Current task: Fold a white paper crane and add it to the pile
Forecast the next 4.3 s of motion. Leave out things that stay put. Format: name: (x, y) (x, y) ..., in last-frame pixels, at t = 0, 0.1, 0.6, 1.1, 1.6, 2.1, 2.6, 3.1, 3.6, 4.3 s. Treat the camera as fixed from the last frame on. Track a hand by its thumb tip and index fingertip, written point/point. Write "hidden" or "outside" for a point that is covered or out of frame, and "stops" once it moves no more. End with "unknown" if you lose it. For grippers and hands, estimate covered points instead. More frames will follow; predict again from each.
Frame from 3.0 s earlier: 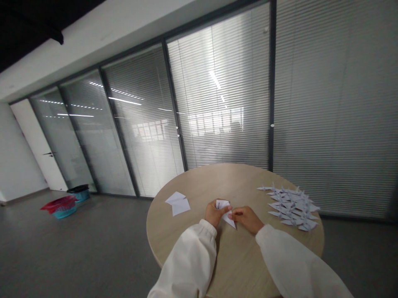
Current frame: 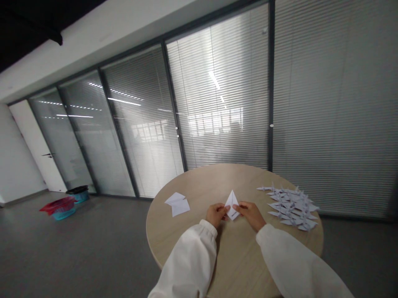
white folded origami paper: (232, 205) (232, 205) (232, 205) (232, 205) (234, 204) (234, 204) (234, 203) (233, 205) (236, 207) (231, 218)
right hand: (234, 206)/(233, 210) (235, 206)/(234, 210) (234, 206)/(233, 211) (234, 206)/(233, 211) (236, 204)/(235, 207) (236, 204)/(234, 207) (235, 204)/(233, 207) (234, 206)/(233, 211) (234, 206)/(233, 209) (230, 217)/(229, 219)

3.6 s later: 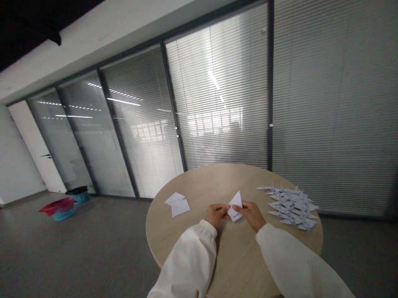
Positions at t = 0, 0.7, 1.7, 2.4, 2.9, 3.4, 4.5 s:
white folded origami paper: (236, 207) (231, 217) (231, 225) (232, 212) (235, 206) (236, 206) (233, 210)
left hand: (230, 206)/(232, 210) (231, 207)/(231, 208) (230, 204)/(229, 210) (230, 205)/(229, 208) (231, 207)/(230, 200) (233, 212)/(232, 200) (229, 205)/(231, 203)
right hand: (234, 206)/(233, 208) (229, 217)/(229, 218) (228, 226)/(229, 227) (231, 211)/(230, 213) (234, 206)/(232, 208) unknown

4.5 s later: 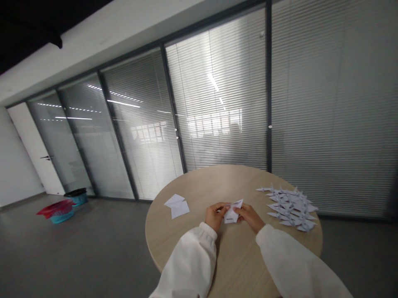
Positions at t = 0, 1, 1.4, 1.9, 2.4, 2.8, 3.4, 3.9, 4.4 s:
left hand: (229, 207)/(231, 205) (229, 206)/(231, 204) (227, 205)/(229, 204) (226, 203)/(227, 204) (225, 202)/(226, 204) (224, 202)/(225, 204) (222, 201)/(222, 203) stops
right hand: (233, 208)/(231, 208) (236, 211)/(233, 205) (237, 212)/(232, 205) (235, 206)/(232, 204) (236, 204)/(232, 204) (237, 204)/(234, 202) stops

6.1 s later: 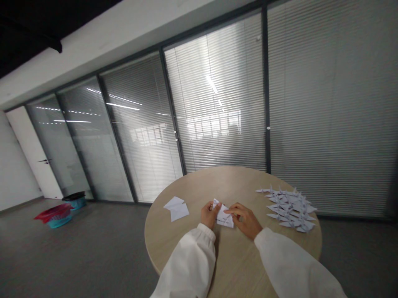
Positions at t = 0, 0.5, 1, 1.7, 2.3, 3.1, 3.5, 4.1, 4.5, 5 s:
white folded origami paper: (224, 216) (227, 218) (227, 218) (228, 218) (228, 220) (228, 221) (227, 221) (229, 223) stops
left hand: (222, 204)/(220, 206) (228, 208)/(227, 209) (226, 205)/(227, 208) (226, 205)/(226, 209) (224, 205)/(220, 201) (227, 206)/(220, 204) (226, 206)/(220, 204) (229, 208)/(223, 203) (227, 206)/(228, 208) (225, 205)/(228, 209)
right hand: (233, 215)/(225, 214) (229, 213)/(230, 219) (229, 214)/(230, 218) (230, 212)/(231, 217) (228, 216)/(229, 218) (229, 217)/(229, 219) (229, 217)/(228, 219) (229, 214)/(230, 220) stops

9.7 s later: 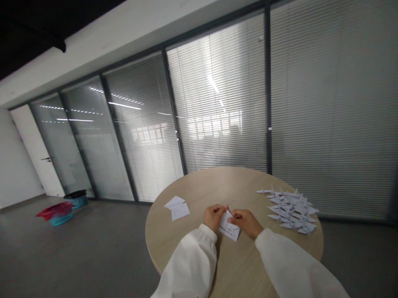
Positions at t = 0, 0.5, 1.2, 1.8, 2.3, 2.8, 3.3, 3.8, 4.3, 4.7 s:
white folded origami paper: (229, 226) (229, 227) (230, 227) (228, 224) (229, 225) (228, 223) (227, 222) (228, 227) (227, 222) (227, 217)
left hand: (227, 205)/(229, 212) (226, 205)/(226, 213) (230, 211)/(228, 212) (228, 207)/(225, 210) (226, 206)/(223, 212) (223, 204)/(221, 212) (228, 209)/(223, 213) (230, 213)/(227, 215) (227, 209)/(224, 210) (227, 209)/(222, 204)
right hand: (228, 220)/(230, 222) (228, 222)/(230, 224) (229, 218)/(232, 224) (230, 217)/(230, 222) (230, 217)/(231, 225) (229, 219)/(232, 226) (230, 218)/(230, 224) (229, 218)/(233, 224) (230, 219)/(229, 219) (233, 215)/(232, 212)

